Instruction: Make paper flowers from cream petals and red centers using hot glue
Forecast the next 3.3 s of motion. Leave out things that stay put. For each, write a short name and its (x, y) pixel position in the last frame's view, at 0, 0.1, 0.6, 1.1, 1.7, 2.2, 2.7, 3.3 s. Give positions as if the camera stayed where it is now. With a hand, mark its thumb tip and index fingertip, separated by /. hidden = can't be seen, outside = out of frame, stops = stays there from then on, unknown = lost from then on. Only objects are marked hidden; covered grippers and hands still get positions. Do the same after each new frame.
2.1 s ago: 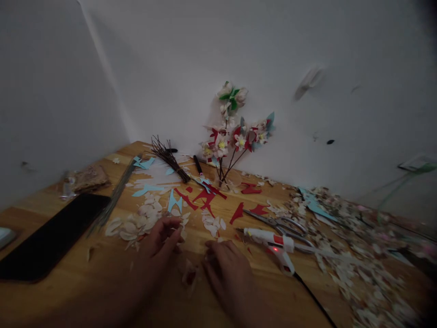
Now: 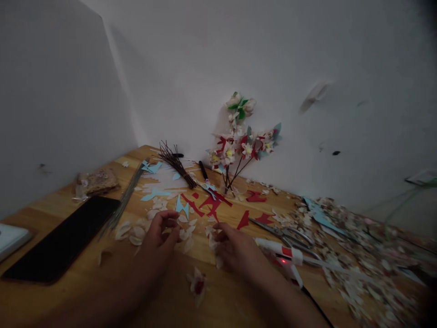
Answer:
left hand: (181, 223)/(177, 217) (181, 223)/(177, 217) (182, 223)/(178, 217) (197, 229)/(193, 227) (202, 242)/(191, 228) (198, 233)/(194, 229) (197, 235)/(188, 223) (204, 247)/(195, 228)
right hand: (224, 248)/(213, 232) (224, 247)/(214, 229) (221, 239)/(210, 228) (211, 238)/(204, 229) (199, 252)/(207, 229) (196, 252)/(207, 231) (195, 250)/(207, 232) (207, 234)/(213, 224)

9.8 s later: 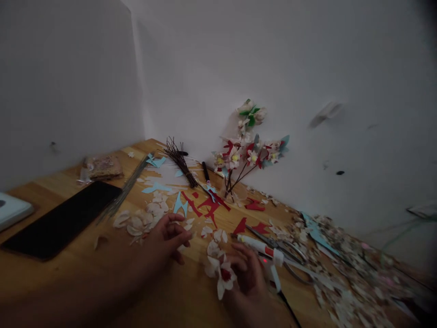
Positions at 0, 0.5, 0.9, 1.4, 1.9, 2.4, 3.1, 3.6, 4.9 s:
cream paper flower with red center: (223, 274) (220, 264) (223, 264) (226, 273) (227, 271) (228, 268) (220, 271) (217, 273) (210, 280)
cream petal: hidden hidden hidden hidden hidden hidden (203, 265) (205, 267) (198, 282)
left hand: (195, 231)/(184, 221) (197, 239)/(189, 228) (197, 241)/(188, 230) (197, 242)/(188, 230) (198, 243)/(190, 232) (197, 242)/(189, 232) (205, 258)/(194, 242) (204, 264)/(194, 246) (206, 276)/(205, 252)
right hand: (220, 273)/(232, 247) (224, 269)/(237, 249) (223, 268)/(240, 247) (219, 266)/(231, 248) (216, 266)/(228, 255) (215, 268)/(229, 248) (213, 269)/(234, 248) (211, 270)/(233, 248) (210, 283)/(223, 252)

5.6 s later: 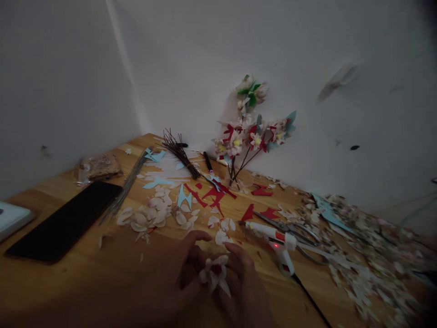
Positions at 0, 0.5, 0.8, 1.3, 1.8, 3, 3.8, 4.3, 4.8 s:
cream paper flower with red center: (216, 272) (229, 252) (224, 252) (222, 255) (222, 259) (231, 245) (211, 277) (206, 272) (206, 272)
cream petal: (203, 275) (205, 266) (206, 260) (207, 253) (206, 254) hidden hidden hidden hidden
left hand: (210, 276)/(213, 242) (213, 249)/(202, 225) (211, 254)/(200, 222) (209, 254)/(198, 217) (209, 254)/(196, 216) (209, 264)/(201, 222) (193, 225)/(191, 208) (204, 241)/(202, 221) (208, 249)/(208, 228)
right hand: (219, 279)/(223, 247) (217, 254)/(230, 233) (213, 253)/(233, 233) (215, 252)/(238, 230) (216, 259)/(235, 235) (218, 246)/(237, 224) (215, 282)/(211, 232) (221, 263)/(225, 225) (239, 250)/(235, 224)

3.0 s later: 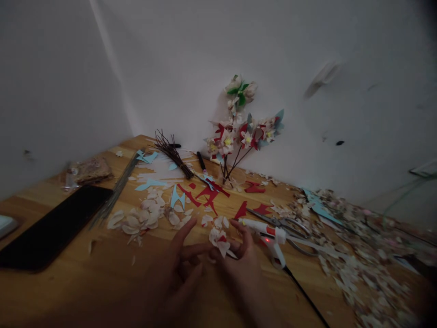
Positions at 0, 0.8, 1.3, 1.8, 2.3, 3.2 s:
cream paper flower with red center: (220, 241) (201, 274) (196, 269) stops
left hand: (200, 262)/(192, 222) (185, 225)/(183, 209) (196, 240)/(195, 220) (200, 248)/(201, 227) (194, 236)/(195, 224) (189, 229)/(190, 220)
right hand: (210, 245)/(229, 222) (209, 280)/(203, 231) (213, 261)/(217, 224) (232, 247)/(227, 222) (230, 251)/(224, 225) (230, 250)/(224, 224)

